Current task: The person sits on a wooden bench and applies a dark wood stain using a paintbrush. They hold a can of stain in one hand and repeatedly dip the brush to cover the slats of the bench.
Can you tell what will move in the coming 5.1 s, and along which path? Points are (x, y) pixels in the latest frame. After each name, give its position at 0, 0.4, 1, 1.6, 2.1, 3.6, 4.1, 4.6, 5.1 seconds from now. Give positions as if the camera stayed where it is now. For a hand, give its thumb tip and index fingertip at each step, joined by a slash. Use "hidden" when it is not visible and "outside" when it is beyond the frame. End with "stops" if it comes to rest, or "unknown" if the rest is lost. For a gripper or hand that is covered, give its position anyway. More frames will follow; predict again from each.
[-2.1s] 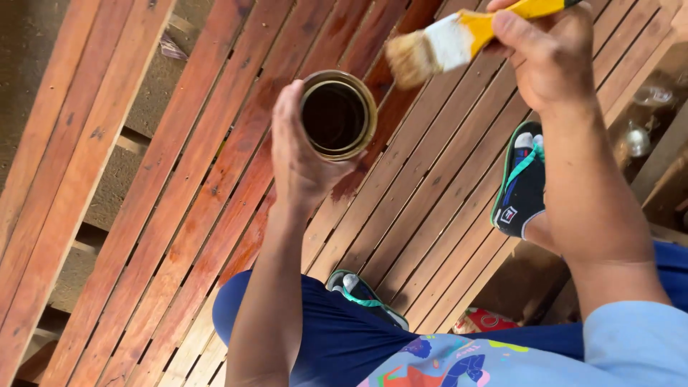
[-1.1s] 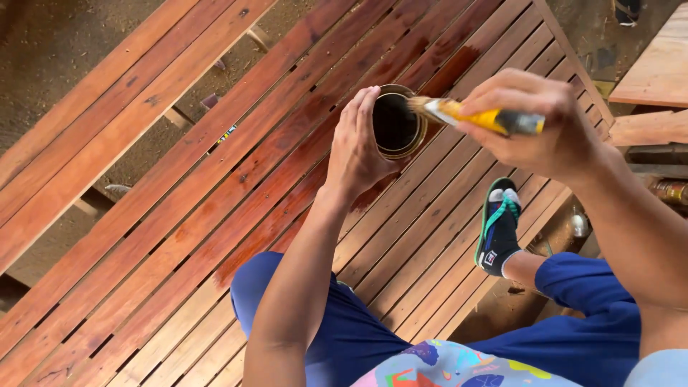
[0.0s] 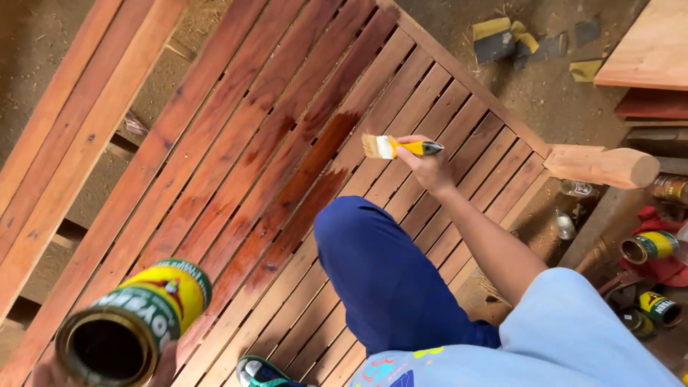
open green and yellow stain can: hidden hidden outside outside hidden hidden hidden (285, 307) (434, 215)
yellow-handled paintbrush: (399, 147) (384, 147) (388, 135) (360, 197) (384, 162) (452, 60) (409, 135) (413, 120) (474, 187)
right hand: (396, 148)/(398, 138) (384, 155)/(383, 149) (383, 147)/(384, 140) (354, 208)/(359, 197) (381, 167)/(388, 160) (445, 68)/(444, 68) (412, 125)/(416, 124) (411, 116)/(416, 113) (464, 204)/(450, 189)

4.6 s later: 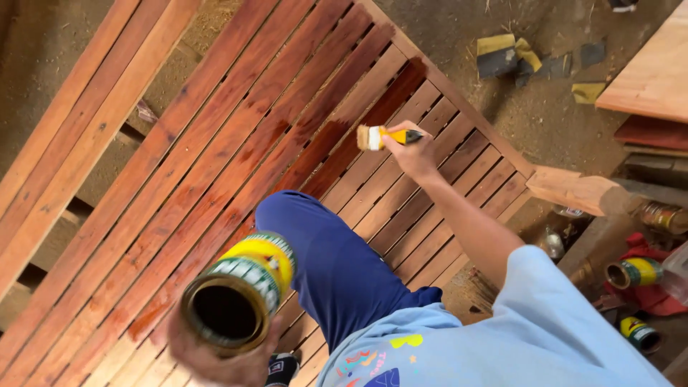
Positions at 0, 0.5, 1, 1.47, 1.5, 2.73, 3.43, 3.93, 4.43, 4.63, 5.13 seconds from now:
open green and yellow stain can: (239, 293) (377, 229) (375, 218) (390, 214) (390, 213) hidden hidden hidden (204, 334) (196, 339) (202, 330)
yellow-handled paintbrush: (388, 137) (399, 212) (420, 223) (450, 250) (448, 256) (409, 73) (390, 71) (420, 56) (381, 85) (385, 88) (329, 153)
left hand: (295, 306)/(189, 299) (398, 244)/(341, 206) (398, 233)/(340, 198) (412, 234)/(362, 190) (412, 232)/(362, 188) unknown
right hand: (386, 133)/(392, 131) (392, 224)/(380, 211) (406, 218)/(414, 217) (444, 264)/(440, 256) (450, 277)/(437, 261) (404, 70)/(410, 70) (386, 80)/(386, 73) (417, 59)/(424, 50) (377, 88)/(385, 84) (383, 89)/(391, 86) (322, 161)/(332, 159)

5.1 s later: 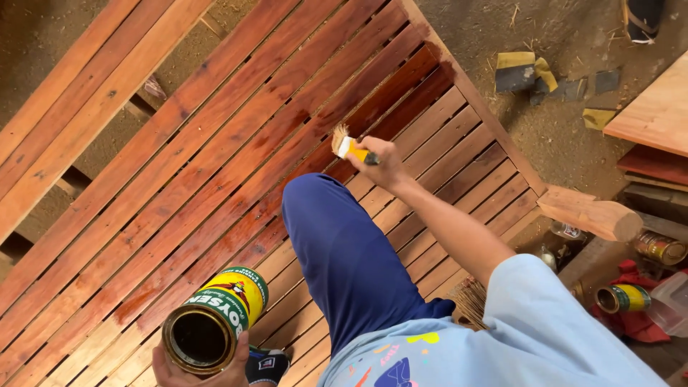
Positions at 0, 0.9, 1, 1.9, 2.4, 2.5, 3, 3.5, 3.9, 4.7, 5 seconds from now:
open green and yellow stain can: (215, 320) (240, 307) (250, 301) (203, 341) (158, 378) outside (95, 364) outside (48, 370) outside outside
yellow-handled paintbrush: (355, 149) (368, 142) (445, 74) (176, 363) outside outside (236, 342) (203, 351) (207, 336) (173, 345) (149, 369)
left hand: (243, 335)/(155, 352) (273, 319)/(188, 328) (282, 314)/(200, 319) (238, 349)/(167, 335) outside/(123, 372) outside/(114, 380) (135, 366)/(52, 365) outside (92, 370)/(5, 378) outside outside
right hand: (347, 156)/(358, 155) (375, 141)/(378, 131) (448, 72)/(451, 68) (178, 363)/(167, 363) outside outside (230, 344)/(238, 335) (214, 377)/(213, 351) (206, 337)/(203, 342) (173, 347)/(170, 346) (150, 375)/(149, 371)

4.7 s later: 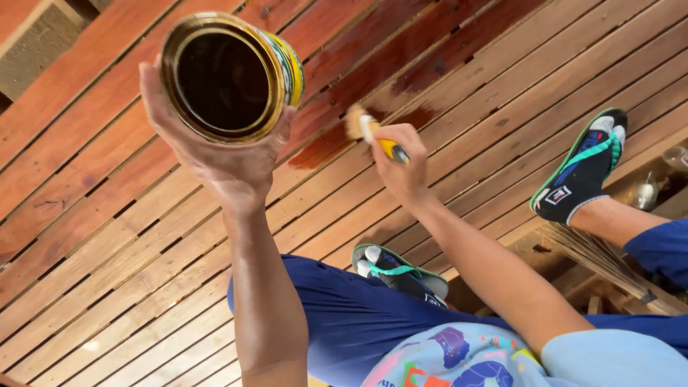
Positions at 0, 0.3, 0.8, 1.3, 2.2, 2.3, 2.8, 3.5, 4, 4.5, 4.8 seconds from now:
open green and yellow stain can: (231, 77) (238, 75) (287, 50) (335, 36) (280, 64) (265, 74) (220, 92) (406, 88) (476, 99) (456, 95) (400, 52)
yellow-handled paintbrush: (376, 135) (344, 163) (431, 93) (474, 89) (307, 202) (299, 210) (303, 189) (596, 45) (527, 89) (621, 87) (549, 102)
left hand: (296, 108)/(150, 73) (300, 104)/(163, 66) (342, 87)/(217, 29) (377, 77)/(276, 9) (336, 98)/(211, 46) (324, 106)/(195, 59) (291, 120)/(142, 83) (424, 139)/(376, 36) (478, 148)/(468, 49) (458, 135)/(434, 51) (433, 91)/(363, 12)
right hand: (374, 139)/(374, 135) (344, 171)/(344, 166) (429, 95)/(437, 88) (473, 86)/(484, 86) (301, 211)/(307, 207) (293, 218)/(295, 208) (304, 192)/(296, 187) (605, 38)/(612, 9) (501, 99)/(512, 87) (602, 86)/(615, 82) (546, 104)/(555, 94)

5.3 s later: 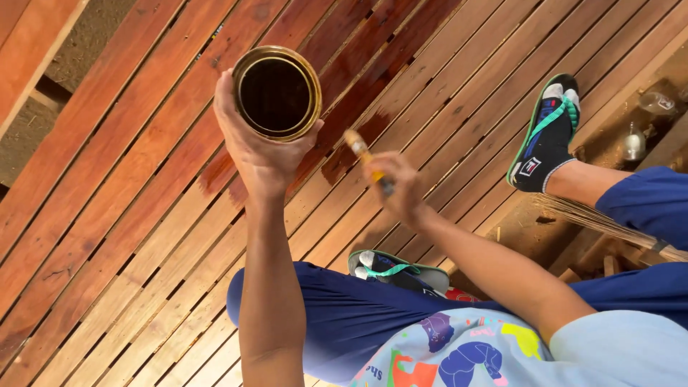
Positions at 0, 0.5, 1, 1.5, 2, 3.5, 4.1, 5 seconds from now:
open green and yellow stain can: (276, 94) (276, 97) (274, 94) (278, 89) (302, 83) (347, 73) (332, 73) (334, 72)
yellow-handled paintbrush: (368, 162) (350, 186) (344, 197) (318, 221) (408, 110) (519, 30) (425, 108) (412, 138)
left hand: (327, 117)/(226, 79) (321, 121)/(228, 81) (321, 118)/(225, 78) (326, 118)/(229, 73) (340, 111)/(257, 62) (373, 110)/(308, 44) (357, 104)/(295, 39) (359, 103)/(296, 38)
right hand: (368, 175)/(367, 170) (352, 200)/(348, 197) (346, 205)/(338, 207) (324, 238)/(312, 230) (409, 117)/(408, 121) (515, 27)/(524, 20) (420, 121)/(420, 117) (404, 143)/(410, 138)

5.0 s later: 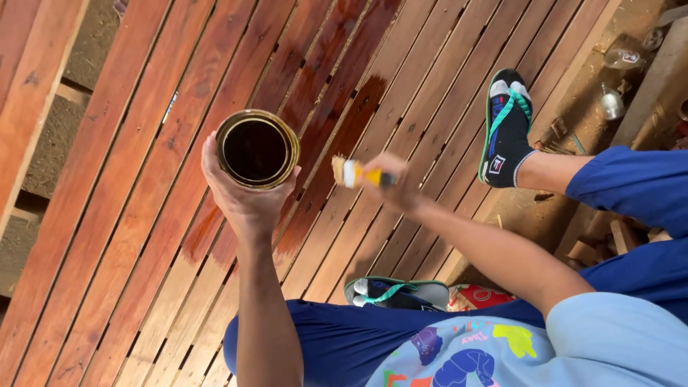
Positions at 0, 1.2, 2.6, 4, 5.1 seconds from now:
open green and yellow stain can: (257, 149) (263, 167) (311, 160) (299, 111) (276, 115)
yellow-handled paintbrush: (363, 174) (342, 200) (345, 136) (465, 3) (425, 32)
left hand: (292, 166)/(209, 135) (302, 180)/(218, 158) (339, 191)/(270, 141) (332, 130)/(258, 96) (318, 132)/(231, 102)
right hand: (357, 180)/(361, 174) (341, 209)/(349, 204) (337, 148)/(337, 140) outside (427, 23)/(430, 27)

